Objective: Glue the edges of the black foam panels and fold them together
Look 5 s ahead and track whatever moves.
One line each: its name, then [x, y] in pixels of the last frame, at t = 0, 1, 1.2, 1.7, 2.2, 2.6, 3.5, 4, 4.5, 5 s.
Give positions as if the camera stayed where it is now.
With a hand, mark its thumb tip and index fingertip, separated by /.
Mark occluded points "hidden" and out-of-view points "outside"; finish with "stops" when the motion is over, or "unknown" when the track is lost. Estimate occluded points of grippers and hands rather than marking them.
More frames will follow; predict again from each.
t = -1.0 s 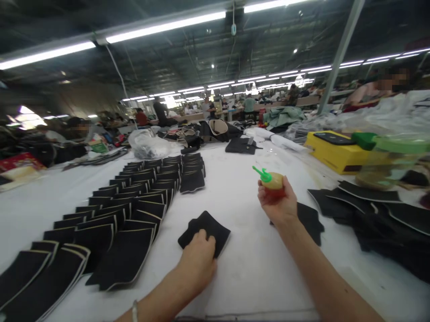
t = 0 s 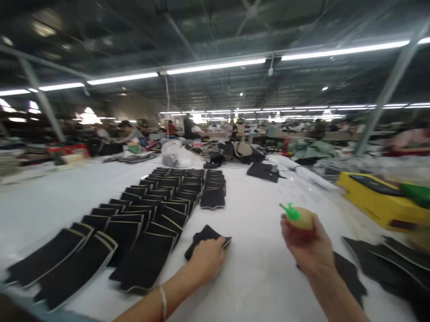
glue bottle with green nozzle: [300, 224] [255, 238] [252, 237] [258, 240] [259, 244] [259, 244] [256, 261] [266, 245] [267, 246] [288, 250]
black foam panel: [206, 241] [214, 249] stops
left hand: [225, 250]/[228, 245] [222, 248]/[228, 246] [222, 249]/[228, 246] [223, 251]/[227, 245] [222, 257]/[226, 244] [221, 258]/[225, 246] stops
right hand: [316, 218]/[302, 215] [245, 242]/[257, 222] [242, 243]/[253, 222] [247, 243]/[258, 226] [250, 244]/[259, 229] [252, 244]/[260, 230] [253, 263]/[258, 244] [259, 246]/[268, 232] [259, 246]/[269, 233] [293, 237]/[285, 236]

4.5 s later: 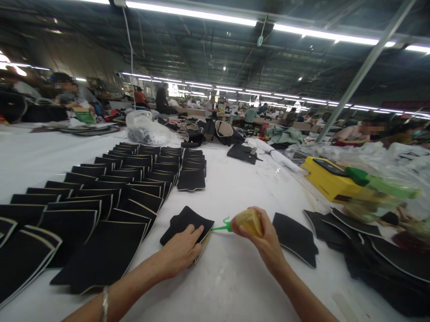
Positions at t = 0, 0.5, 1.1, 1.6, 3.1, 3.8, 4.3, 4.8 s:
glue bottle with green nozzle: [247, 224] [265, 225] [334, 209] [346, 212] [336, 213] [292, 235] [286, 245] [274, 245]
black foam panel: [187, 229] [188, 229] [195, 233] hidden [191, 184] stops
black foam panel: [295, 237] [295, 237] [295, 237] [295, 237] [203, 252] [203, 251] [197, 250] [190, 241]
left hand: [198, 241]/[202, 226] [200, 242]/[204, 227] [190, 218]/[186, 219] unknown
right hand: [241, 226]/[249, 212] [272, 214]/[263, 213] [350, 207]/[316, 192] [367, 214]/[329, 196] [367, 217]/[317, 195] [304, 229]/[290, 222] [300, 244]/[291, 234] unknown

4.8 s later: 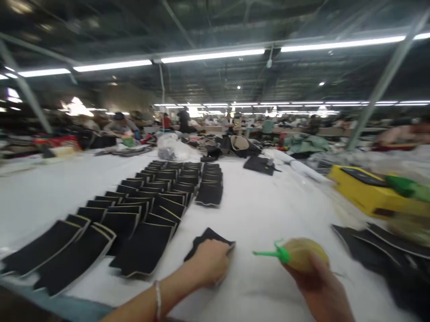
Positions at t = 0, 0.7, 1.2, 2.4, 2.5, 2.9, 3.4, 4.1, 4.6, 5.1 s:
glue bottle with green nozzle: [290, 255] [267, 249] [267, 247] [268, 257] [265, 268] [267, 271] [268, 275] [273, 259] [272, 270] [276, 272]
black foam panel: [210, 245] [212, 252] stops
left hand: [224, 258]/[229, 261] [224, 256]/[237, 248] [226, 262]/[236, 250] stops

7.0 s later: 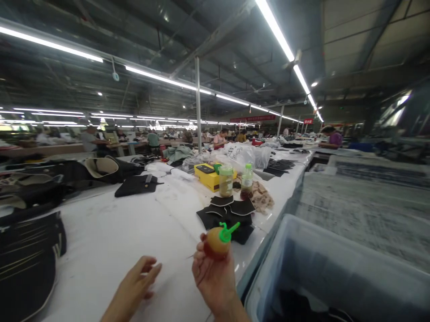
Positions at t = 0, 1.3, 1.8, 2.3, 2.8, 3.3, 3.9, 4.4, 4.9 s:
glue bottle with green nozzle: [217, 242] hidden hidden hidden [194, 250] [137, 269] [154, 271] [147, 279] outside
black foam panel: hidden [225, 202] [205, 196] [153, 271] outside outside outside outside outside
black foam panel: hidden hidden hidden [119, 281] [108, 282] stops
black foam panel: hidden hidden hidden [96, 291] [60, 305] stops
left hand: [158, 260]/[155, 264] [230, 210]/[233, 207] [212, 197]/[214, 198] [137, 317]/[154, 296] outside outside outside outside outside

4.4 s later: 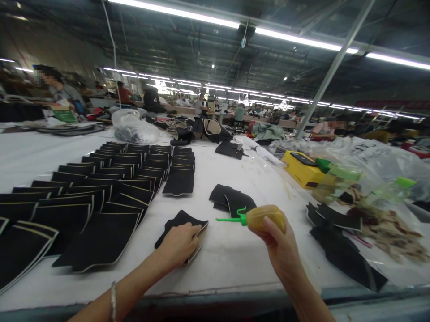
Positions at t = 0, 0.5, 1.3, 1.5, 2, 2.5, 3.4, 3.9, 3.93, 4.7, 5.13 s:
glue bottle with green nozzle: [265, 220] [234, 227] [238, 222] [239, 219] [236, 232] [238, 230] [232, 246] [238, 235] [238, 236] [270, 229] [311, 224]
black foam panel: [182, 232] [182, 232] [182, 231] [182, 231] [183, 233] [182, 233] [182, 234] [183, 232] [183, 232] [171, 219] [175, 233]
left hand: [195, 233]/[201, 236] [194, 234]/[205, 226] [197, 236]/[204, 226] [196, 237]/[204, 227] [195, 238]/[203, 227] [195, 237]/[202, 228] [196, 238]/[202, 228] [196, 237]/[202, 228] [196, 237]/[202, 228] [176, 221]/[169, 210] [176, 225]/[171, 214]
right hand: [264, 219]/[266, 210] [224, 231]/[236, 210] [228, 224]/[238, 209] [230, 222]/[240, 208] [229, 231]/[236, 215] [231, 237]/[238, 219] [228, 249]/[234, 227] [233, 235]/[240, 218] [233, 235]/[239, 218] [276, 220]/[261, 216] [320, 220]/[288, 210]

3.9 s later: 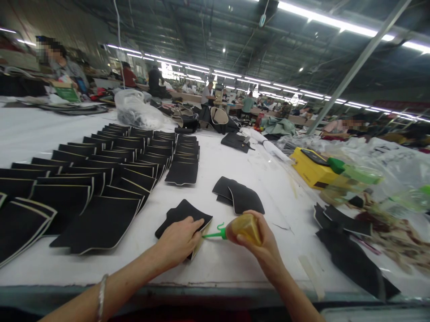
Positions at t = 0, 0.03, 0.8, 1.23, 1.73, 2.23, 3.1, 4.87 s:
glue bottle with green nozzle: [243, 231] [243, 232] [278, 227] [324, 226] [324, 227] [324, 229] [309, 232] [307, 242]
black foam panel: [185, 223] [185, 223] [172, 208] [176, 223] [187, 178] [186, 172] [187, 183] [187, 183]
black foam panel: [247, 199] [247, 199] [247, 199] [247, 199] [247, 199] [247, 199] [256, 201] [201, 229]
left hand: [197, 228]/[204, 219] [198, 229]/[204, 219] [178, 210]/[171, 199] [177, 214]/[173, 203] [176, 186]/[173, 187] [175, 182]/[178, 181] [251, 200]/[246, 202] [211, 245]/[213, 233]
right hand: [238, 231]/[246, 213] [238, 231]/[245, 214] [286, 218]/[268, 213] [337, 224]/[298, 209] unknown

